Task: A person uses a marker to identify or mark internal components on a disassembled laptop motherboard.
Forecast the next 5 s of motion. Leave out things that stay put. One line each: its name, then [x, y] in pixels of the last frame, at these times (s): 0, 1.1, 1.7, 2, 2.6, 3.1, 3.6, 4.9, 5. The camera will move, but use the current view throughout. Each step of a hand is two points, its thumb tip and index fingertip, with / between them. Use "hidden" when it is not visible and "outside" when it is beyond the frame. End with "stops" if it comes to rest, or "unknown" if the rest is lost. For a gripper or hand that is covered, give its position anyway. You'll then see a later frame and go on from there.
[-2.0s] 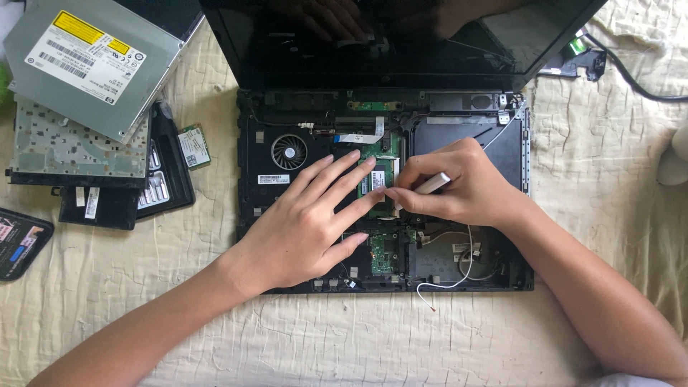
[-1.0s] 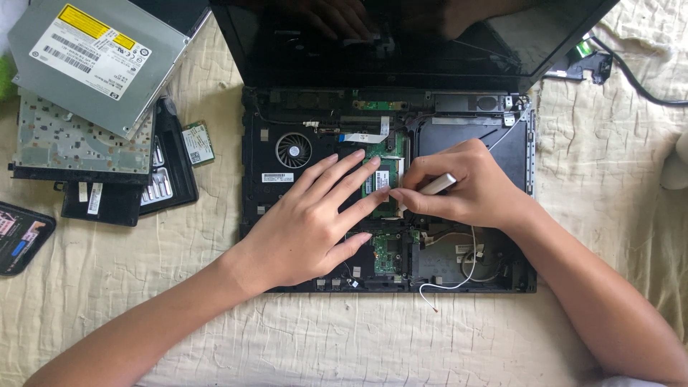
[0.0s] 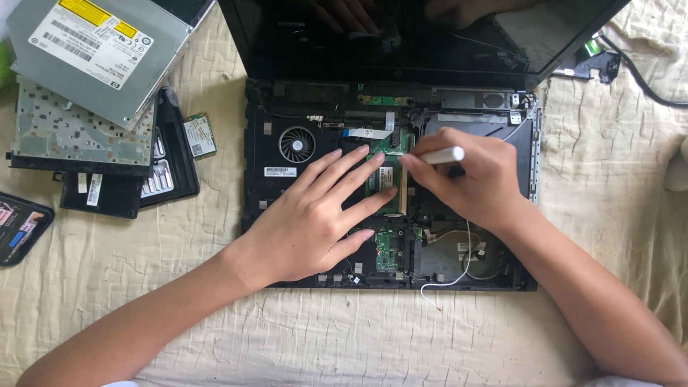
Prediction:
white marker pen: [434, 157] [431, 150] [431, 151] [429, 154] [430, 155] [430, 157] [431, 159] [426, 192] [426, 197]
left hand: [368, 231]/[389, 190] [369, 231]/[388, 190] [368, 230]/[388, 189] [368, 231]/[387, 190] [368, 231]/[387, 190] [368, 232]/[386, 191] [368, 232]/[386, 191] [370, 233]/[381, 174] [367, 227]/[379, 178]
right hand: [406, 159]/[418, 155] [408, 150]/[418, 149] [408, 150]/[418, 149] [406, 153]/[415, 154] [407, 154]/[416, 153] [405, 157]/[416, 158] [406, 161]/[417, 162] [404, 190]/[418, 196] [404, 192]/[415, 198]

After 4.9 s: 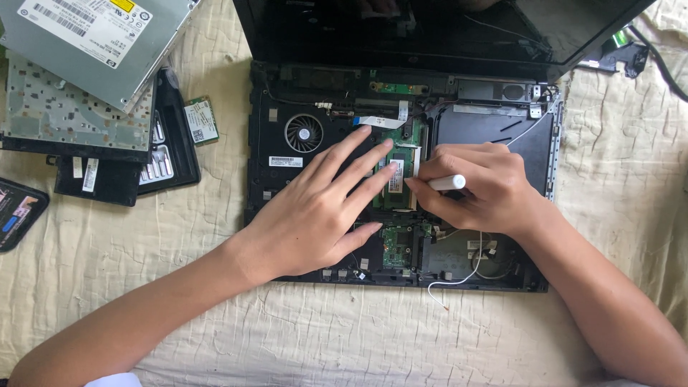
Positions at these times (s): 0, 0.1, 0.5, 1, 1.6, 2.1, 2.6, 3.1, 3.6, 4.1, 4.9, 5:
white marker pen: [440, 184] [440, 189] [439, 203] [449, 150] [450, 158] [448, 156] [448, 158] [452, 144] [451, 144] [455, 134] [455, 135] [449, 140]
left hand: [377, 224]/[391, 163] [375, 218]/[390, 167] [374, 215]/[392, 181] [385, 238]/[394, 190] [377, 226]/[392, 181] [376, 222]/[390, 179] [375, 220]/[392, 179] [373, 219]/[392, 178] [373, 219]/[393, 178] [371, 219]/[393, 177] stops
right hand: [415, 180]/[431, 187] [415, 183]/[428, 189] [418, 205]/[432, 210] [421, 161]/[429, 156] [420, 167]/[428, 166] [419, 164]/[428, 165] [421, 166]/[428, 167] [421, 150]/[431, 149] [421, 150]/[429, 147] [424, 140]/[431, 137] [424, 140]/[431, 137] [421, 147]/[426, 140]

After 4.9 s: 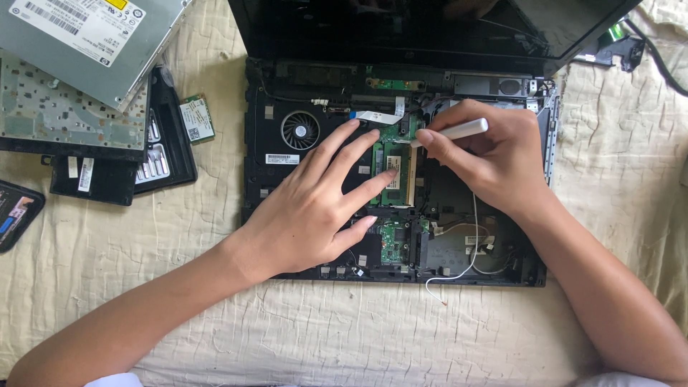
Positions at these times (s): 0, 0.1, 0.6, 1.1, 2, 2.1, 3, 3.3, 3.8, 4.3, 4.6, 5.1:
white marker pen: [453, 132] [447, 137] [445, 137] [443, 137] [435, 141] [436, 139] [426, 192] [426, 179] [424, 177] [425, 176] [440, 166] [438, 167]
right hand: [422, 137]/[429, 135] [418, 144]/[423, 137] [418, 144]/[423, 137] [417, 144]/[422, 138] [408, 150]/[411, 139] [411, 148]/[412, 138] [396, 202]/[405, 198] [399, 188]/[404, 184] [400, 189]/[404, 182] [398, 188]/[405, 183] [412, 172]/[416, 173] [411, 174]/[416, 175]

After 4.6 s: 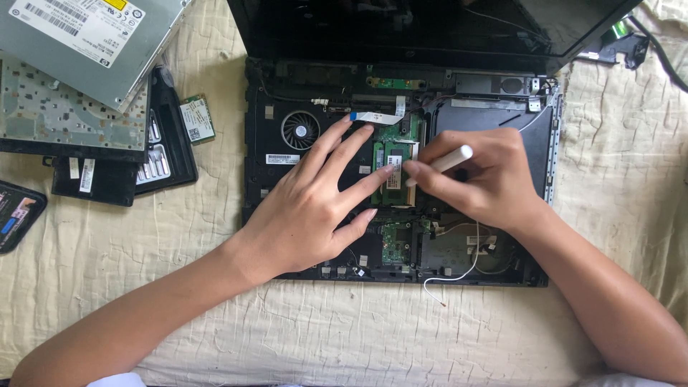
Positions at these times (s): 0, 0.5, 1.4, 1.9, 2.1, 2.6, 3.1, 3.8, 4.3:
white marker pen: [442, 163] [440, 165] [441, 166] [438, 180] [436, 180] [436, 178] [429, 183] stops
right hand: [413, 170]/[417, 171] [412, 172]/[417, 173] [411, 173]/[419, 176] [409, 189]/[420, 192] [409, 188]/[419, 191] [407, 187]/[420, 190] [402, 196]/[414, 195] stops

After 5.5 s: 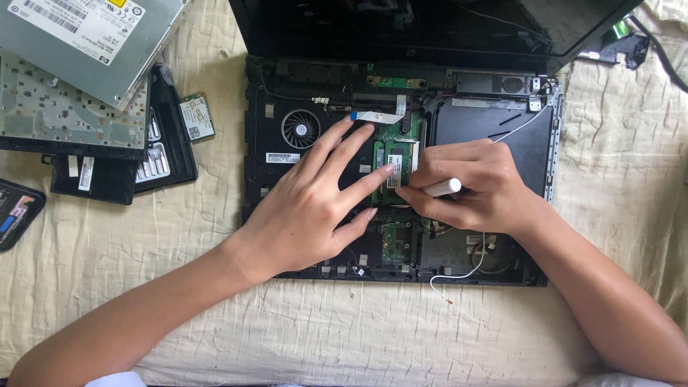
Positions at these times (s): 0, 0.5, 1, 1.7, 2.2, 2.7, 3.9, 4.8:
white marker pen: [435, 189] [435, 189] [436, 181] [434, 183] [434, 182] [432, 179] [441, 170] [441, 170]
right hand: [407, 192]/[427, 196] [407, 194]/[426, 198] [405, 182]/[422, 186] [406, 185]/[420, 187] [405, 187]/[419, 188] [402, 187]/[417, 188] [409, 177]/[423, 182] [408, 175]/[421, 182]

